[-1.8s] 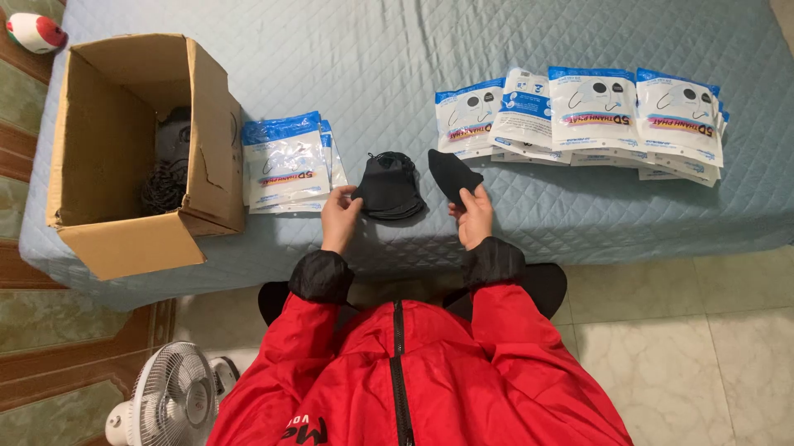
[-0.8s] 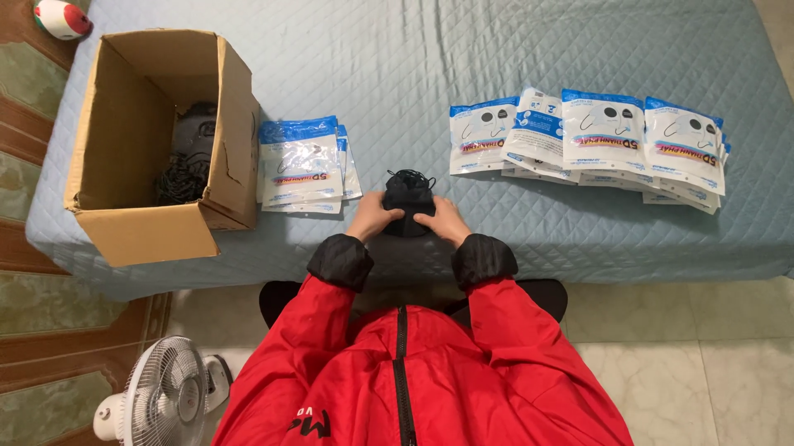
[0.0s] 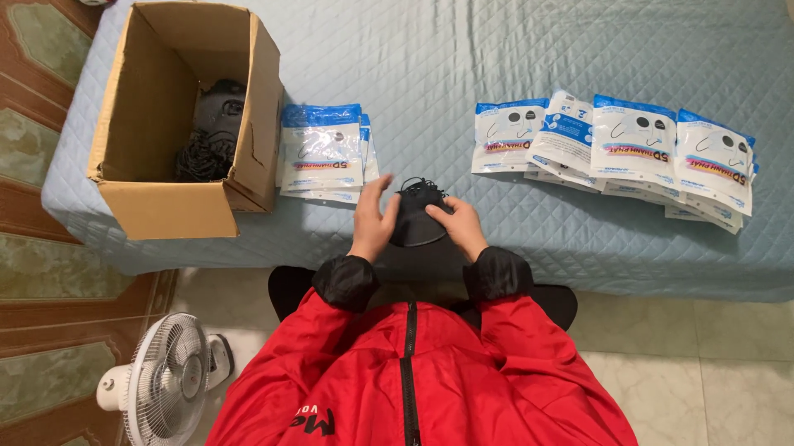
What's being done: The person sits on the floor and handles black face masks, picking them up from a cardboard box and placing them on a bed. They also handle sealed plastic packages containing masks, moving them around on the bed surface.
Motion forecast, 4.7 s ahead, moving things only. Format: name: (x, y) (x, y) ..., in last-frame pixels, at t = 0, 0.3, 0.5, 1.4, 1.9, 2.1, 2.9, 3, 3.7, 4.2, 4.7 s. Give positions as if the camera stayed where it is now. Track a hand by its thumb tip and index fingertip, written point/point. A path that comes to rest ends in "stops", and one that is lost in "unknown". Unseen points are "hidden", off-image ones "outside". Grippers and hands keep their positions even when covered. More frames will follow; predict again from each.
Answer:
stack of black face masks: (418, 217) (398, 235) (378, 251) (344, 268) (375, 250) (388, 252) (390, 256) (391, 254) (403, 256) hidden hidden
white and blue plastic mask package: (321, 149) (321, 149) (321, 149) (322, 151) (388, 193) (419, 199) (421, 205) (422, 203) (427, 201) (414, 213) (410, 207)
left hand: (400, 197)/(394, 176) (413, 250)/(407, 201) (386, 254)/(387, 230) (352, 267)/(347, 251) (377, 248)/(367, 234) (391, 245)/(388, 227) (397, 238)/(389, 224) (399, 236)/(389, 221) (400, 215)/(403, 214) (407, 233)/(401, 219) (417, 223)/(414, 213)
right hand: (422, 209)/(429, 208) (401, 234)/(404, 229) (376, 233)/(376, 230) (349, 178)/(353, 180) (398, 220)/(398, 218) (416, 227)/(417, 230) (401, 246)/(405, 248) (403, 243)/(407, 243) (405, 227)/(411, 232) (401, 240)/(408, 244) (425, 230)/(419, 237)

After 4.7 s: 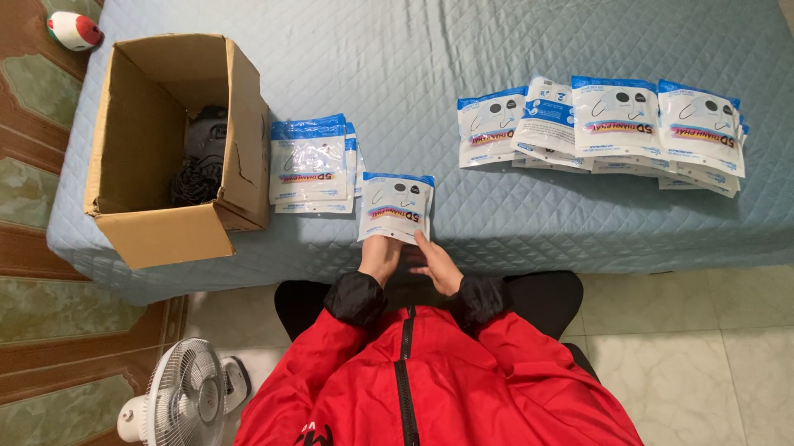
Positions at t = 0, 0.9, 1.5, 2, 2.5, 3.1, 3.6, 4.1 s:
white and blue plastic mask package: (396, 208) (461, 117) stops
bunch of black face masks: (196, 181) (196, 181) (196, 181) (196, 181) (218, 191) (197, 187) (147, 132) (135, 203)
black face mask: hidden hidden hidden hidden hidden hidden (163, 248) (279, 371)
left hand: (406, 222)/(402, 214) (347, 255)/(354, 243) (183, 194)/(189, 169) (192, 159)/(195, 143) (201, 187)/(219, 173) (175, 167)/(180, 175) (123, 139)/(125, 123) (139, 211)/(130, 186)
right hand: (415, 229)/(410, 237) (482, 129)/(489, 135) (367, 199)/(368, 196) (358, 199)/(364, 194) (359, 198)/(363, 192) (358, 197)/(362, 192) (357, 195)/(361, 190) (355, 212)/(352, 190)

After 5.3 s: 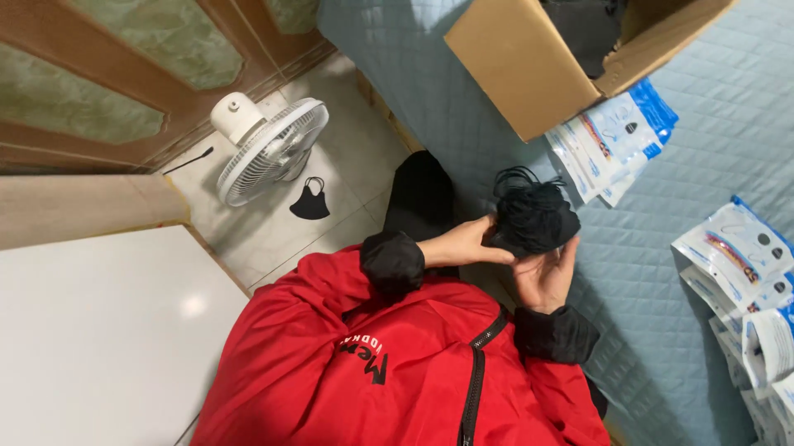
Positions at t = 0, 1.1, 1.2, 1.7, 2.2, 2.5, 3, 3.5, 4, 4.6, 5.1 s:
bunch of black face masks: (533, 219) (631, 296) (630, 289) (645, 286) (667, 296) (669, 301) (665, 306) (661, 302) (675, 310) (673, 308) (670, 306)
black face mask: hidden hidden hidden hidden hidden outside outside (721, 298) outside outside hidden
black face mask: hidden hidden hidden hidden hidden hidden hidden hidden outside outside (762, 313)
left hand: (515, 259)/(505, 222) (645, 307)/(641, 265) (633, 292)/(635, 262) (629, 308)/(655, 303) (632, 299)/(656, 292) (637, 269)/(659, 249) (628, 230)/(634, 221) (592, 228)/(599, 214) (644, 275)/(652, 261) (630, 216)/(626, 210) (593, 218)/(599, 210)
right hand: (572, 234)/(549, 218) (626, 295)/(589, 271) (631, 303)/(590, 278) (663, 297)/(628, 272) (664, 299)/(645, 277) (685, 306)/(659, 285) (679, 321)/(665, 296) (663, 312)/(656, 295) (670, 313)/(664, 298) (666, 314)/(661, 303) (673, 318)/(662, 298)

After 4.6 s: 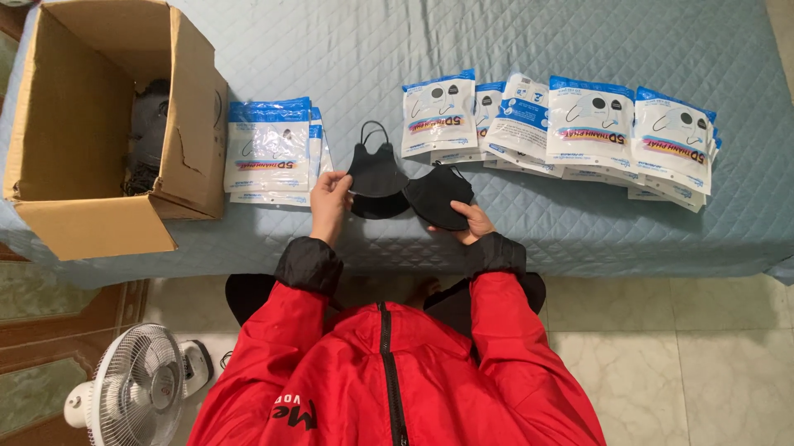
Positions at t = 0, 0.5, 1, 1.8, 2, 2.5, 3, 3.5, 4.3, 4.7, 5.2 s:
black face mask: (376, 171) (375, 192) (375, 197) (375, 197) (375, 197) hidden hidden hidden hidden hidden hidden
black face mask: hidden hidden hidden (428, 197) (410, 188) (379, 188) (380, 191) (380, 191) (380, 191) (380, 191) hidden
black face mask: hidden hidden hidden hidden hidden hidden hidden hidden (433, 193) (395, 162) (376, 183)
left hand: (350, 179)/(347, 177) (354, 195)/(353, 186) (364, 193)/(360, 181) (400, 202)/(399, 199) (381, 188)/(382, 183) (353, 198)/(353, 189) (354, 199)/(355, 188) (396, 199)/(393, 179) (402, 205)/(404, 200) (355, 181)/(353, 176) (351, 197)/(352, 188)

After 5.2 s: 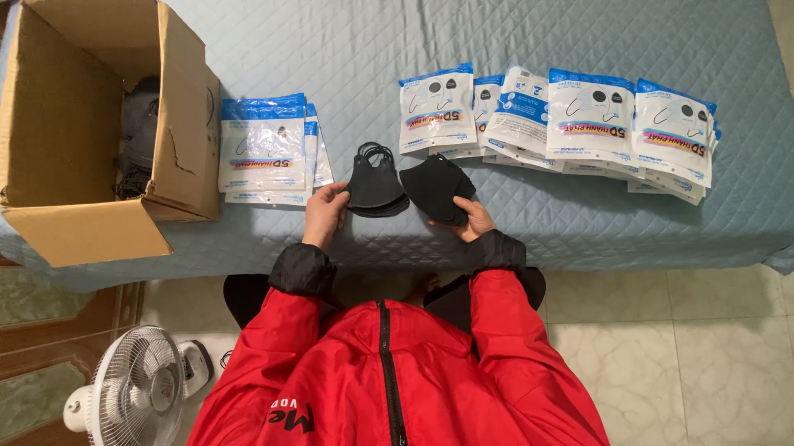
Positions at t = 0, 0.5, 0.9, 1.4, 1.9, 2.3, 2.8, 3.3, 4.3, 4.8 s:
black face mask: hidden hidden hidden (422, 199) (376, 170) (375, 186) (377, 181) (377, 181) (377, 181) hidden
black face mask: hidden hidden hidden hidden hidden hidden hidden hidden (437, 191) (376, 184)
left hand: (347, 194)/(347, 185) (350, 196)/(346, 184) (381, 186)/(377, 174) (389, 198)/(388, 186) (347, 179)/(347, 173) (349, 191)/(349, 183) (351, 192)/(350, 182) (374, 188)/(372, 176) (388, 190)/(385, 186) (348, 192)/(345, 184)
right hand: (453, 195)/(441, 191) (446, 197)/(437, 194) (443, 203)/(433, 188) (441, 207)/(435, 187) (447, 198)/(440, 194) (448, 196)/(438, 190) (452, 195)/(440, 188) (447, 198)/(435, 193) (445, 200)/(436, 194) (451, 196)/(442, 193)

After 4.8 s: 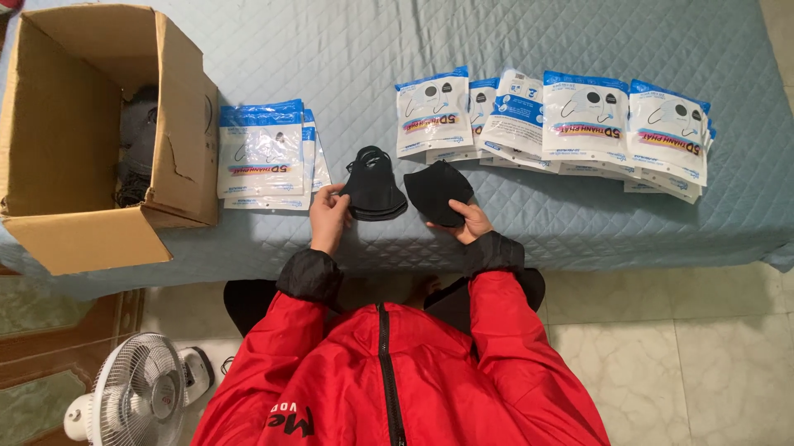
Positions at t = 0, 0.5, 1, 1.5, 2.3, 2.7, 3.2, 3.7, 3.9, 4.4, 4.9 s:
black face mask: hidden hidden hidden hidden hidden hidden (428, 199) (415, 193) (382, 171) (379, 191) (377, 193)
left hand: (347, 196)/(343, 188) (346, 201)/(344, 187) (351, 203)/(348, 195) (358, 201)/(353, 188) (403, 201)/(398, 178) (401, 202)/(402, 181) (398, 201)/(401, 196) (383, 193)/(386, 186) (354, 186)/(355, 179) (350, 200)/(352, 190) (351, 201)/(352, 191)

